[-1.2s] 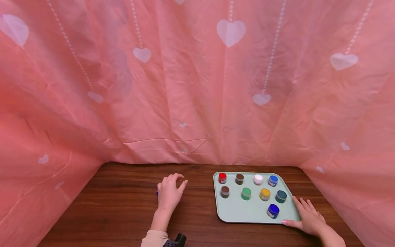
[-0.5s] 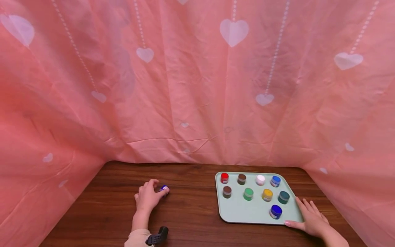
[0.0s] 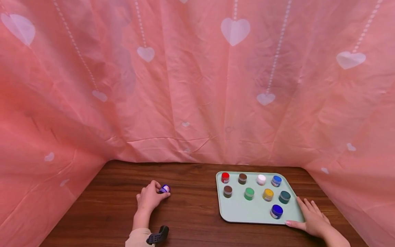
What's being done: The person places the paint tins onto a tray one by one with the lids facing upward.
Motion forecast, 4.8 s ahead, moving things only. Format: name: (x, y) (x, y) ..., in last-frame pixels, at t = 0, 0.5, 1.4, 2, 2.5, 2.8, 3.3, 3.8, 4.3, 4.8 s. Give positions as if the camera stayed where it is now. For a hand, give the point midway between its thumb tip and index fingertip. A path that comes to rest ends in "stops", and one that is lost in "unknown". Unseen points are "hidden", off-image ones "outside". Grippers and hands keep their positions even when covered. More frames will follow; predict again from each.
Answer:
dark blue paint tin: (165, 189) (166, 189) (193, 189) (218, 199) (235, 205) (242, 207) (253, 208) (256, 210) stops
left hand: (168, 191) (171, 189) (199, 187) (225, 198) (242, 204) (248, 205) (259, 206) (262, 208) (262, 209) unknown

